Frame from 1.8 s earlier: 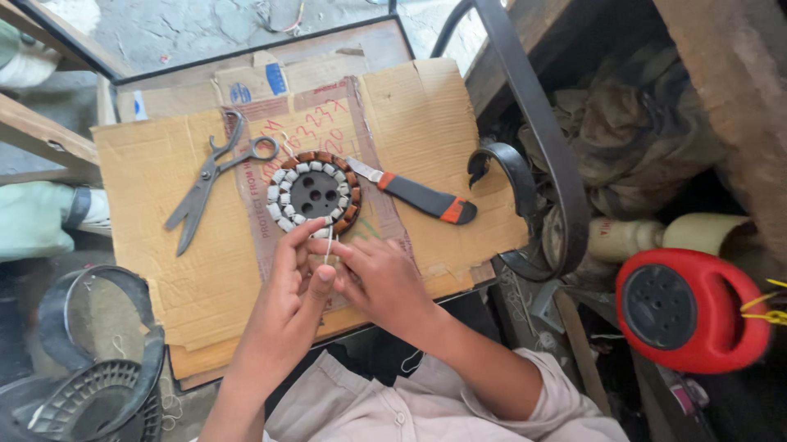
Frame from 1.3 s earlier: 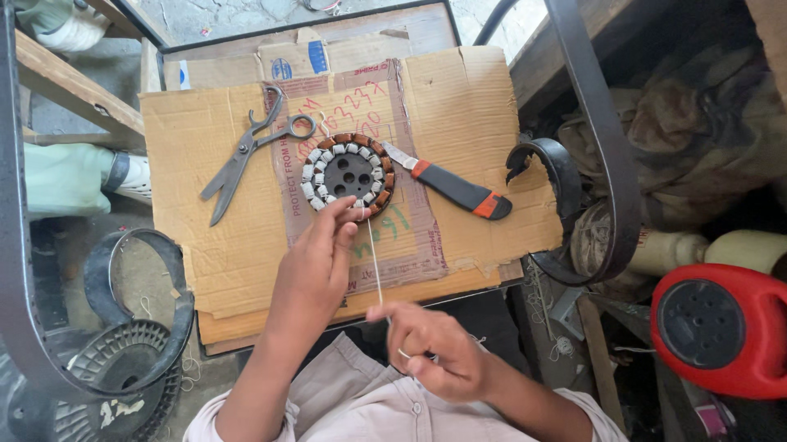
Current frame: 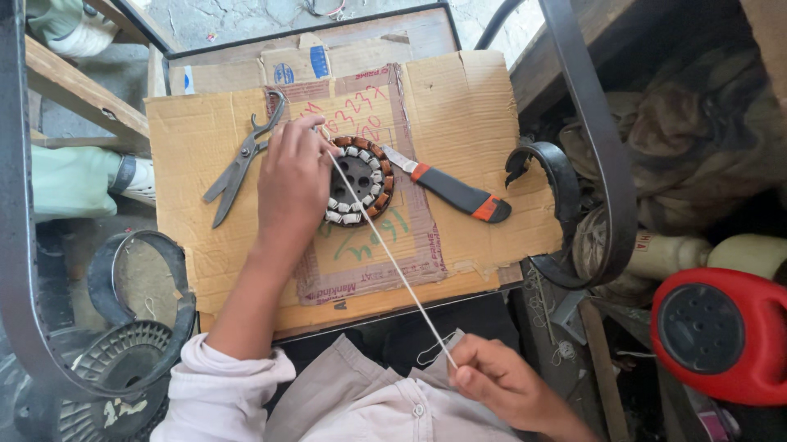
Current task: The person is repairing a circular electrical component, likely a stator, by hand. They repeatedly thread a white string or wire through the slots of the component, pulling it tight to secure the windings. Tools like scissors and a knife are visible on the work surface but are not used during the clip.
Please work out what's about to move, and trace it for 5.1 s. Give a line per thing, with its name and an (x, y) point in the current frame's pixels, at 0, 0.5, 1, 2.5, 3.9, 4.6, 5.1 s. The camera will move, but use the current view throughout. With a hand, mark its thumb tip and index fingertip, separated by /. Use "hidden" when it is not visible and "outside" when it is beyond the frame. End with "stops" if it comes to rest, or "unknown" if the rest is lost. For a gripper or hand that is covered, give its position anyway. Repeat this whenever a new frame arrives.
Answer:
white string: (387, 254) (373, 227) (328, 155) (324, 173) (329, 175) (332, 175) (262, 129)
left hand: (332, 151)/(327, 145) (278, 101)/(280, 105) (209, 86)/(199, 80) (321, 125)/(320, 128) (335, 142)/(337, 146) (339, 147)/(339, 149) (357, 191)/(349, 170)
right hand: (461, 373)/(459, 382) (513, 406)/(511, 418) (530, 336)/(507, 340) (357, 187)/(364, 181) (365, 191)/(365, 182) (362, 195)/(364, 185) (358, 199)/(373, 183)

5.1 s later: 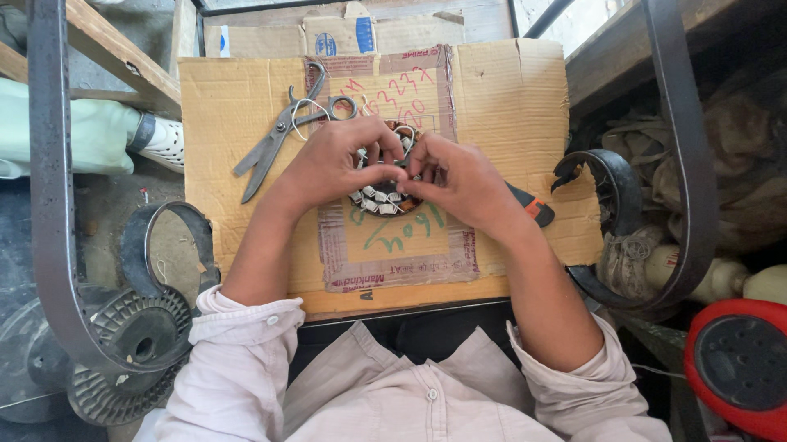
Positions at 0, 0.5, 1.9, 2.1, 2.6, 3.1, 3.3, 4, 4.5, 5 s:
white string: (310, 104) (312, 106) (353, 114) (309, 92) (368, 184) (491, 153) (523, 151) (565, 114) (548, 142) (544, 147)
left hand: (402, 180)/(395, 157) (390, 191)/(395, 185) (285, 103)/(297, 109) (217, 65)/(220, 58) (290, 78)/(280, 73) (398, 145)/(373, 86) (418, 206)/(423, 169) (400, 215)/(411, 203) (405, 221)/(415, 195) (410, 225)/(412, 202)
right hand: (400, 188)/(418, 172) (416, 225)/(416, 198) (404, 190)/(405, 145) (395, 217)/(397, 204) (482, 215)/(469, 224) (553, 196)/(547, 206) (562, 208)/(559, 206) (598, 151)/(607, 151) (597, 176)/(608, 186) (598, 182)/(602, 200)

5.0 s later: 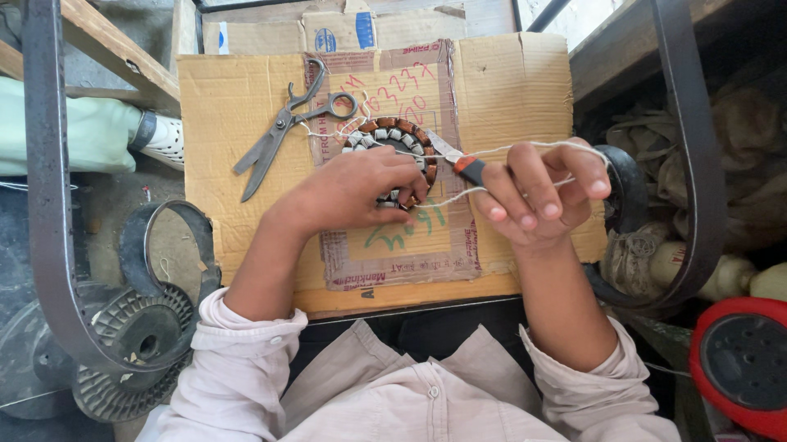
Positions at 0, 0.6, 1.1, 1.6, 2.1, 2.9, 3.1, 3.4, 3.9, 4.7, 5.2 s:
white string: (547, 144) (545, 142) (539, 123) (436, 134) (328, 85) (303, 108) (247, 88) (247, 85) (242, 85) (247, 85) (249, 84)
left hand: (410, 223)/(412, 200) (401, 230)/(391, 213) (403, 194)/(396, 182) (379, 127)/(368, 128) (236, 57)/(235, 69) (287, 68)/(280, 46) (398, 153)/(402, 125) (407, 159)/(414, 142) (395, 161)/(381, 156) (399, 191)/(399, 177) (405, 185)/(388, 154)
right hand: (602, 180)/(606, 199) (599, 174)/(609, 188) (572, 162)/(569, 167) (537, 129)/(513, 141) (557, 90)/(534, 80) (433, 153)/(415, 115) (419, 156)/(425, 133) (426, 155)/(432, 145) (426, 147)/(427, 137) (425, 175)/(424, 168) (416, 182)/(415, 174)

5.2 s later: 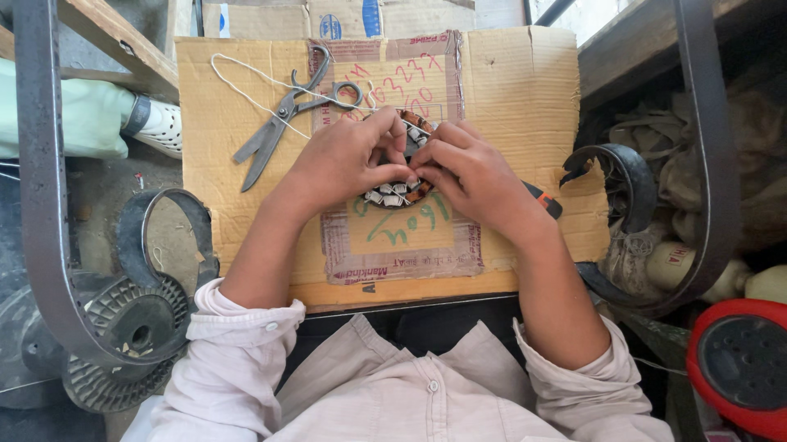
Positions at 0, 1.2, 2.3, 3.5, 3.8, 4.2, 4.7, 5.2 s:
white string: (253, 70) (257, 70) (258, 73) (369, 139) (357, 115) (451, 197) (450, 205) (314, 104)
left hand: (410, 179)/(393, 146) (408, 181)/(395, 152) (409, 214)/(408, 187) (303, 131)/(297, 137) (280, 49)/(279, 36) (398, 237)/(418, 238) (412, 245)/(430, 249) (166, 30)/(171, 20)
right hand: (421, 175)/(421, 167) (420, 165)/(421, 142) (422, 171)/(423, 152) (413, 174)/(405, 160) (455, 190)/(439, 203) (541, 97)/(526, 104) (501, 102)/(478, 101) (440, 215)/(421, 225)

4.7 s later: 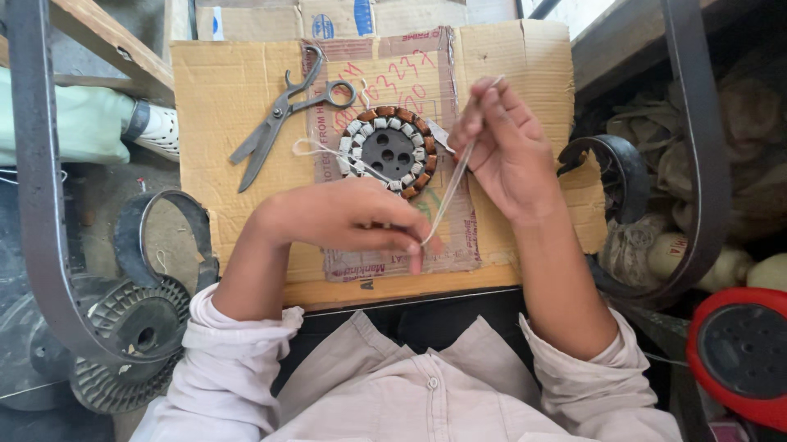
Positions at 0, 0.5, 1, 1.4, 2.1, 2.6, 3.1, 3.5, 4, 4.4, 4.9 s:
white string: (445, 203) (307, 105) (321, 136) (411, 193) (417, 231) (426, 188) (404, 153) (408, 138) (336, 127) (348, 68) (349, 67)
left hand: (408, 243)/(426, 247) (160, 36)/(165, 26) (301, 70)/(289, 30) (413, 151)/(412, 132) (418, 159)/(421, 151) (412, 142)/(416, 136) (420, 180)/(387, 163) (403, 163)/(389, 160) (313, 86)/(306, 96) (290, 76)/(284, 87) (237, 63)/(233, 73)
right hand: (493, 99)/(470, 98) (435, 212)/(417, 222) (454, 174)/(451, 195) (453, 187)/(462, 209) (443, 262)/(451, 281) (483, 194)/(486, 219) (414, 56)/(426, 85) (445, 36)/(443, 60) (532, 9)/(526, 12) (566, 4)/outside (600, 28)/(589, 12)

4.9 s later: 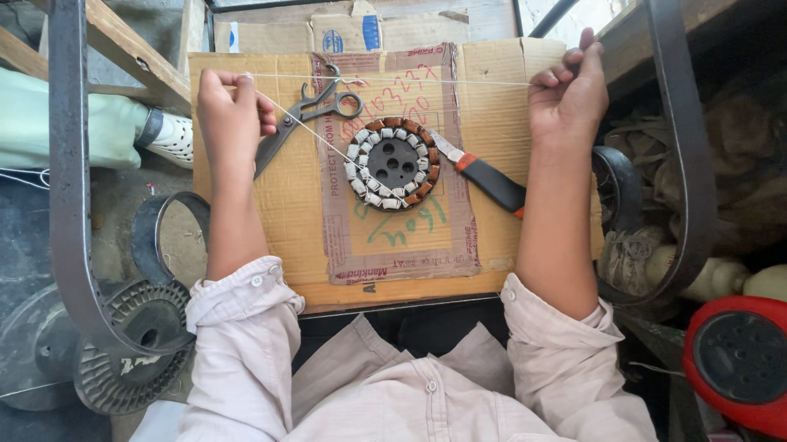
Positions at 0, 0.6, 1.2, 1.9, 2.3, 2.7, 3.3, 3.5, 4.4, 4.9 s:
white string: (357, 79) (310, 91) (311, 86) (289, 84) (296, 85) (301, 87) (301, 92) (305, 92) (393, 149) (402, 237)
left hand: (249, 73)/(245, 83) (243, 70)/(242, 73) (273, 80)/(242, 40) (412, 184)/(397, 163) (413, 200)/(391, 171) (412, 222)/(409, 210) (417, 228)/(424, 218) (420, 254)/(422, 251) (400, 355)/(399, 354) (388, 387)/(387, 385)
right hand: (600, 45)/(589, 30) (537, 31)/(519, 34) (426, 167)/(423, 158) (434, 178)/(419, 172) (429, 193)/(414, 190) (428, 191)/(415, 184) (433, 186)/(410, 170) (446, 152)/(434, 145) (330, 21)/(323, 24) (330, 65)/(327, 43)

